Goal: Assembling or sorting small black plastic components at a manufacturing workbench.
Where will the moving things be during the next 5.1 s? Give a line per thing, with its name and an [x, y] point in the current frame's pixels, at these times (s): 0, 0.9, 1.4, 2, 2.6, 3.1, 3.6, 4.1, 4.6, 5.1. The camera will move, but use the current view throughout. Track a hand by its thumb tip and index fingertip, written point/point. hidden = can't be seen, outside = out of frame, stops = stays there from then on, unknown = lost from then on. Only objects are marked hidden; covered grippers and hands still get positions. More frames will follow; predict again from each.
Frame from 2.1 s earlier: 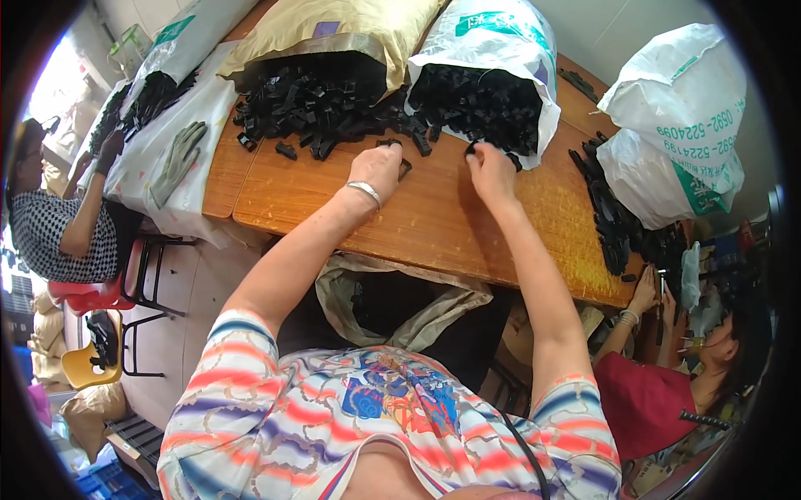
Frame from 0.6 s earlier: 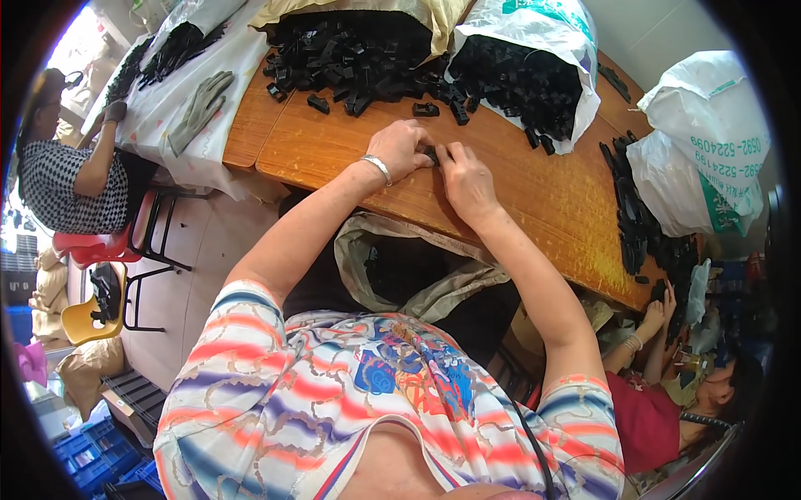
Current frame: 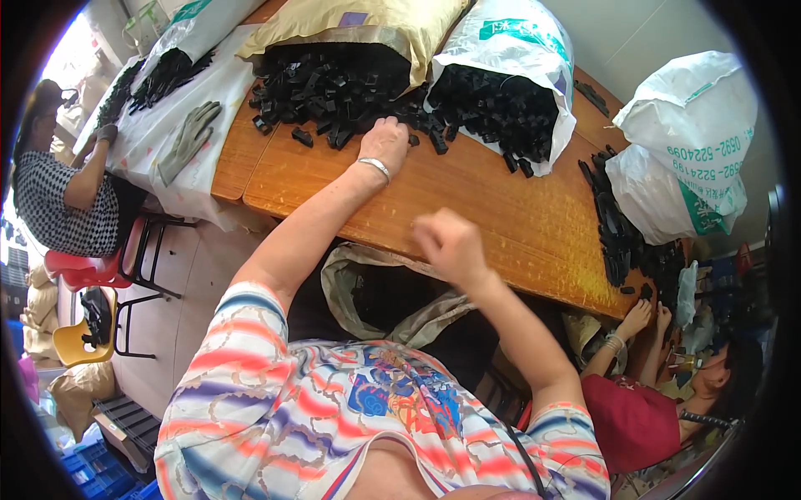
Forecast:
black plastic buckle frame: [411, 139] [421, 174] [416, 173] [400, 257] hidden hidden hidden hidden hidden hidden
black plastic insert: hidden [443, 165] [427, 172] [403, 258] hidden hidden hidden hidden hidden hidden
black plastic buckle frame: [438, 142] [438, 142] [438, 142] [439, 146] [427, 186] [415, 191] [415, 191] [416, 190] [410, 190] [388, 261]
black plastic insert: hidden hidden hidden hidden [510, 163] [483, 172] [470, 184] [461, 185] [416, 191] [393, 261]
left hand: [404, 146]/[400, 133] [412, 177]/[412, 159] [410, 180]/[409, 166] [433, 155]/[428, 146] [418, 191]/[422, 177] [407, 197]/[408, 180] [406, 198]/[406, 180] [407, 195]/[405, 179] [404, 197]/[403, 184] [349, 153]/[349, 123]
right hand: [419, 232]/[418, 225] [441, 170]/[443, 159] [427, 175]/[427, 166] [412, 269]/[407, 250] [506, 168]/[511, 157] [484, 172]/[488, 168] [473, 184]/[474, 178] [464, 193]/[464, 179] [423, 202]/[419, 187] [395, 273]/[396, 256]

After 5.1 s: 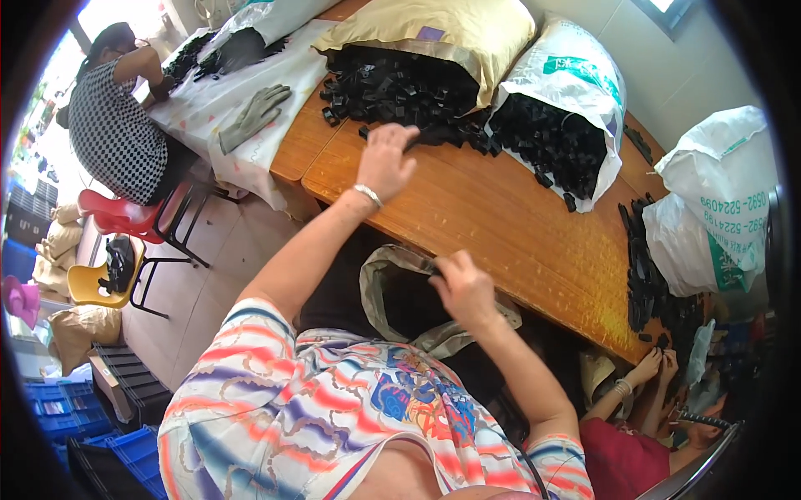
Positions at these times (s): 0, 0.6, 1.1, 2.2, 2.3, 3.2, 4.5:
black plastic buckle frame: hidden [464, 194] [468, 205] [473, 225] [472, 225] [467, 223] hidden
black plastic insert: hidden [501, 206] [512, 221] [518, 213] [495, 218] [472, 226] hidden
black plastic buckle frame: hidden hidden hidden [457, 180] [457, 180] [457, 180] [462, 219]
black plastic insert: hidden hidden hidden [569, 202] [569, 202] [569, 202] [531, 220]
left hand: [409, 158]/[414, 130] [455, 186]/[464, 170] [459, 193]/[465, 192] [459, 227]/[462, 215] [459, 227]/[462, 215] [459, 225]/[465, 216] [455, 211]/[454, 209]
right hand: [432, 279]/[437, 263] [428, 308]/[427, 297] [518, 234]/[522, 221] [515, 223]/[522, 217] [495, 225]/[501, 211] [483, 235]/[478, 217] [541, 213]/[535, 211]

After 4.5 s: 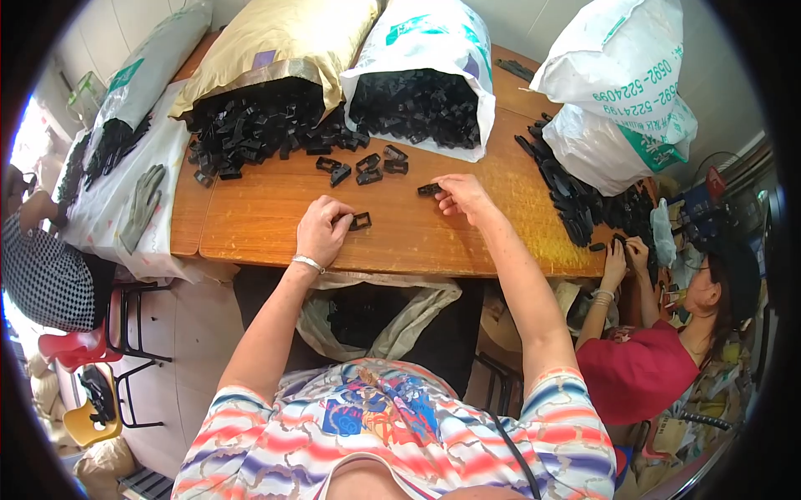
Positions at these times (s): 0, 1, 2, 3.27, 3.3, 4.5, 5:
black plastic insert: [429, 190] [365, 219] hidden hidden hidden hidden hidden
black plastic buckle frame: [339, 175] [339, 175] [338, 183] [363, 221] [363, 220] [355, 220] [352, 220]
black plastic insert: hidden hidden hidden [421, 144] [421, 145] [374, 212] [364, 217]
left hand: [348, 217]/[348, 215] [361, 229]/[358, 213] [335, 180]/[336, 176] [358, 210]/[355, 210] [359, 210]/[356, 211] [354, 224]/[354, 210] [356, 223]/[355, 211]
right hand: [437, 179]/[432, 179] [376, 220]/[369, 210] [384, 258]/[385, 253] [420, 150]/[427, 144] [418, 151]/[426, 146] [383, 216]/[380, 206] [383, 226]/[369, 206]

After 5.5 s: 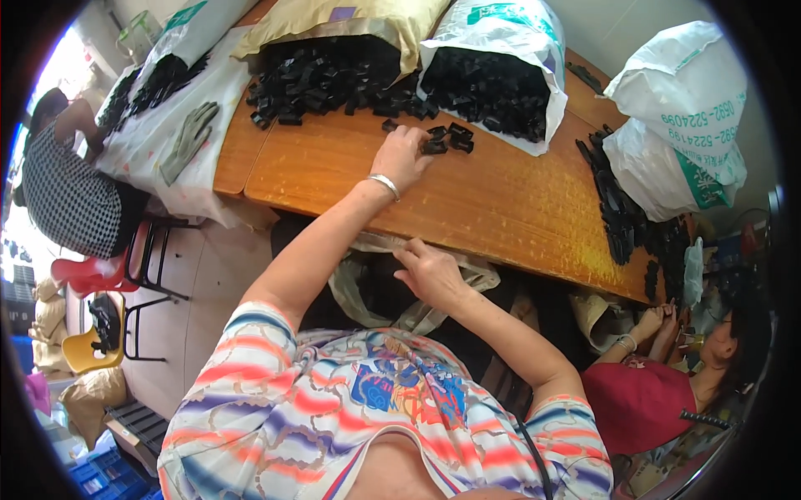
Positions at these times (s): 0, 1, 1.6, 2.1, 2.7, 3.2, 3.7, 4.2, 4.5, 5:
black plastic buckle frame: [433, 147] [432, 177] [429, 181] [425, 184] [423, 202] hidden hidden hidden hidden hidden
black plastic insert: hidden [485, 144] [450, 173] [438, 182] [427, 205] hidden hidden hidden hidden hidden
black plastic buckle frame: [437, 132] [437, 132] [437, 132] [437, 132] [437, 132] [427, 144] [429, 169] [435, 184] [436, 180] [427, 176]
black plastic insert: hidden hidden hidden hidden hidden hidden [505, 131] [468, 180] [448, 181] [433, 178]
left hand: [427, 157]/[427, 141] [425, 183]/[425, 177] [423, 185]/[418, 175] [421, 194]/[421, 176] [408, 188]/[419, 181] [422, 158]/[423, 146] [408, 171]/[420, 163] [424, 192]/[436, 172] [424, 184]/[430, 169] [422, 181]/[426, 169]
right hand: [399, 273]/[398, 255] [484, 150]/[493, 148] [452, 180]/[454, 167] [438, 189]/[439, 175] [433, 213]/[430, 197] [476, 185]/[475, 184] [502, 131]/[511, 127] [464, 187]/[469, 175] [445, 189]/[449, 177] [438, 190]/[436, 171]

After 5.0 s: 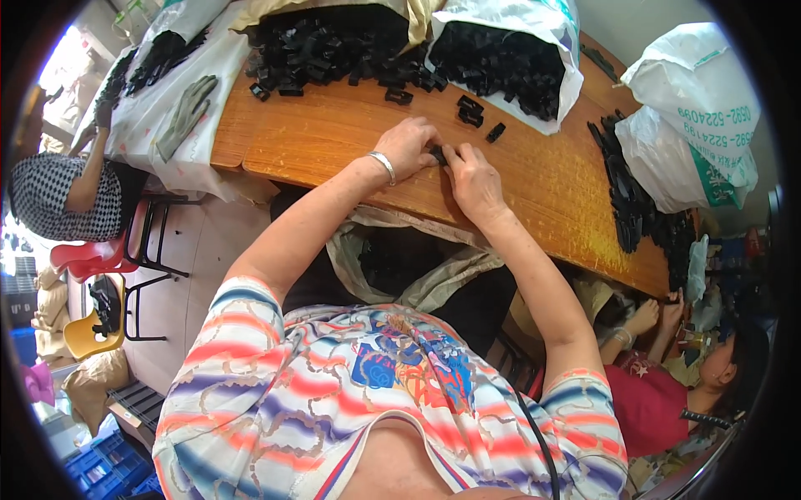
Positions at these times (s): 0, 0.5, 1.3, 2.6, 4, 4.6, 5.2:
black plastic buckle frame: [398, 96] [401, 102] [437, 155] hidden hidden hidden hidden
black plastic insert: [496, 132] [496, 132] [468, 148] hidden hidden hidden hidden
black plastic buckle frame: [471, 117] [471, 117] [471, 117] [471, 122] [422, 159] [417, 160] hidden
black plastic insert: hidden hidden hidden hidden [448, 151] [424, 163] hidden
left hand: [431, 158]/[435, 145] [399, 109]/[402, 95] [427, 159]/[428, 143] [464, 129]/[467, 116] [413, 167]/[412, 153] [412, 165]/[414, 155] [460, 117]/[464, 109]
right hand: [448, 167]/[445, 148] [415, 247]/[416, 230] [466, 157]/[467, 144] [428, 222]/[429, 212] [454, 159]/[452, 145] [435, 167]/[431, 153] [496, 155]/[496, 151]

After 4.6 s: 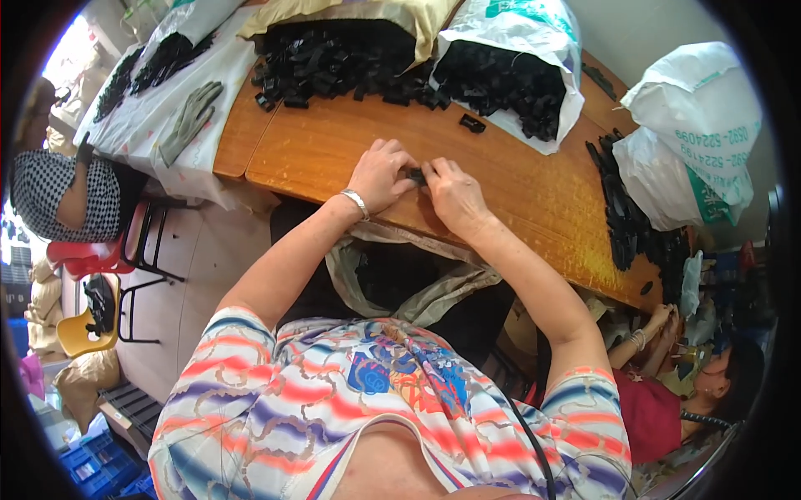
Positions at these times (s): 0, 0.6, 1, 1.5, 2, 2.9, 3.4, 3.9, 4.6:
black plastic buckle frame: [472, 124] [467, 130] [444, 164] [435, 168] [429, 175] [420, 178] [413, 178] [379, 279] hidden
black plastic insert: hidden hidden hidden hidden [460, 154] [435, 180] [420, 179] [387, 277] hidden
bunch of black plastic inserts: hidden [535, 113] [537, 106] [474, 130] stops
bunch of black plastic buckle frames: hidden hidden hidden hidden [275, 91] [275, 91] [275, 91] [273, 84] [384, 128]
left hand: [409, 179]/[411, 169] [457, 132]/[461, 124] [429, 171]/[433, 164] [425, 176]/[431, 158] [419, 179]/[425, 163] [417, 184]/[419, 169] [414, 181]/[416, 168] [280, 90]/[264, 70] [376, 105]/[352, 84]
right hand: [432, 182]/[428, 168] [492, 171]/[492, 166] [529, 104]/[546, 96] [476, 123]/[487, 105] [458, 161]/[464, 149] [435, 185]/[433, 171] [429, 192]/[424, 167] [391, 284]/[387, 270] [402, 280]/[399, 272]

